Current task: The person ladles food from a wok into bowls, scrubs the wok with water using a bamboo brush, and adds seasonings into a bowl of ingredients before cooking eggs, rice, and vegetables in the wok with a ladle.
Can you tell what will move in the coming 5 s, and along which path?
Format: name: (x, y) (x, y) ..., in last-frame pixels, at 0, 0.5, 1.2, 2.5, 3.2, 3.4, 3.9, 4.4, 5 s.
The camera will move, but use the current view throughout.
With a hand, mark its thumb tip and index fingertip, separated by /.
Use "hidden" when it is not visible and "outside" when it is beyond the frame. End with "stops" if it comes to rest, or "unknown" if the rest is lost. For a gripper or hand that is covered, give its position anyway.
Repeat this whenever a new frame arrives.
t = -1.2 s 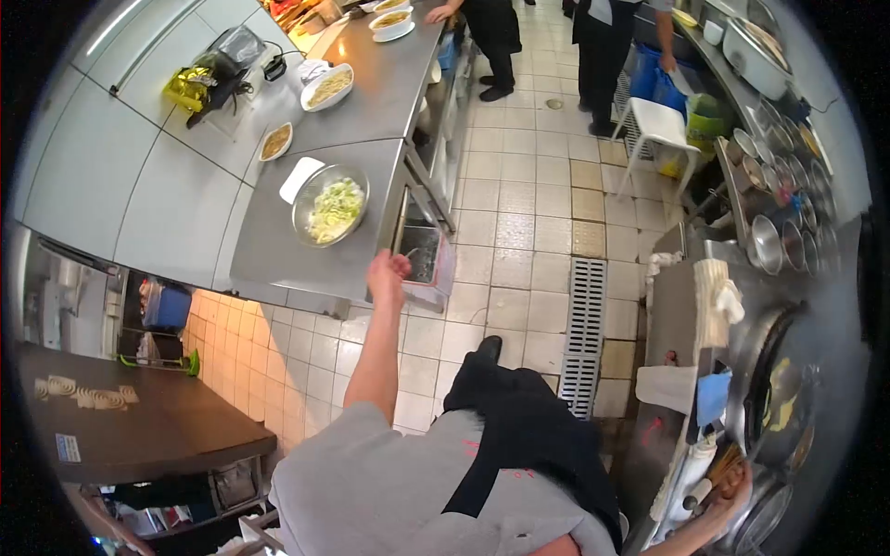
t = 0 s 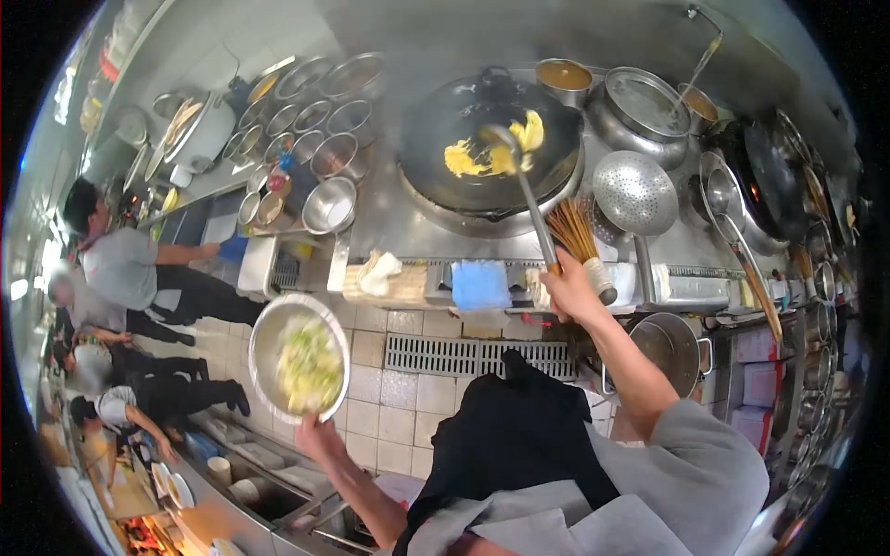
steel mixing bowl: (299, 359) (423, 115) (476, 100) outside hidden hidden hidden hidden hidden
long steel ladle with wooden grip: (526, 195) (523, 175) (552, 182) hidden (501, 187) (520, 199) (506, 170) (509, 158) (508, 216)
white cloth: (378, 272) (378, 272) (378, 272) (378, 272) (378, 272) (378, 272) (386, 266) (436, 254) (463, 247)
left hand: (314, 414)/(311, 408) (386, 155)/(381, 152) (457, 135)/(456, 133) outside (310, 478)/(300, 473) (360, 345)/(335, 333) (391, 281)/(383, 251) (422, 233)/(448, 240) (461, 229)/(466, 226)
right hand: (546, 263)/(547, 244) (550, 237)/(541, 228) (572, 279)/(577, 255) (510, 207)/(515, 201) (532, 237)/(532, 234) (562, 274)/(556, 261) (542, 235)/(538, 222) (530, 230)/(535, 210) (590, 321)/(592, 286)

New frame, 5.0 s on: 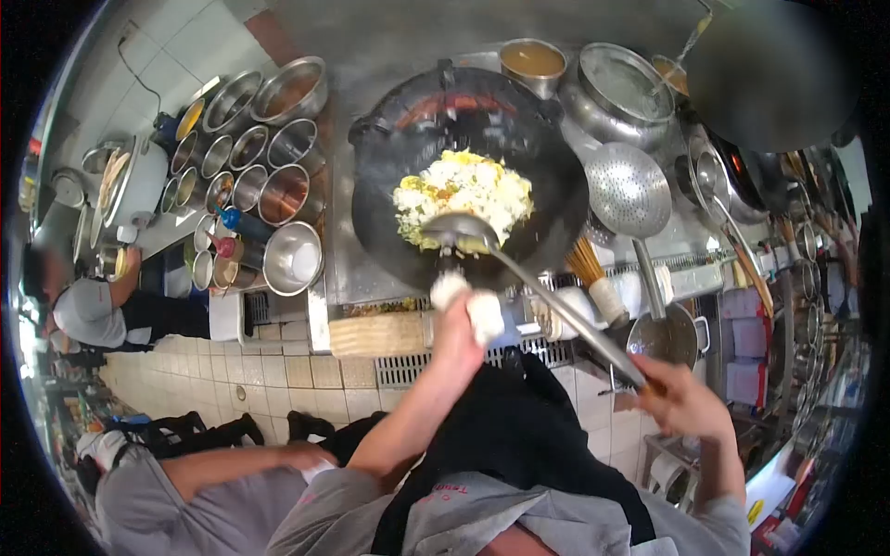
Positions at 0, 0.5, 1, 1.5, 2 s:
long steel ladle with wooden grip: (531, 284) (518, 260) (517, 183) (508, 293) (560, 198)
black wok: (467, 183) (467, 171) (462, 157) (460, 189) (465, 169)
white cloth: (470, 306) (463, 281) (444, 254) (445, 294) (455, 281)
left hand: (467, 290)/(472, 285) (462, 263)/(469, 264) (449, 242)/(450, 239) (443, 278)/(452, 275) (457, 270)/(462, 268)
right hand: (638, 403)/(632, 357) (609, 361)/(607, 315) (583, 344)/(573, 304) (570, 419)/(569, 377) (611, 350)/(617, 295)

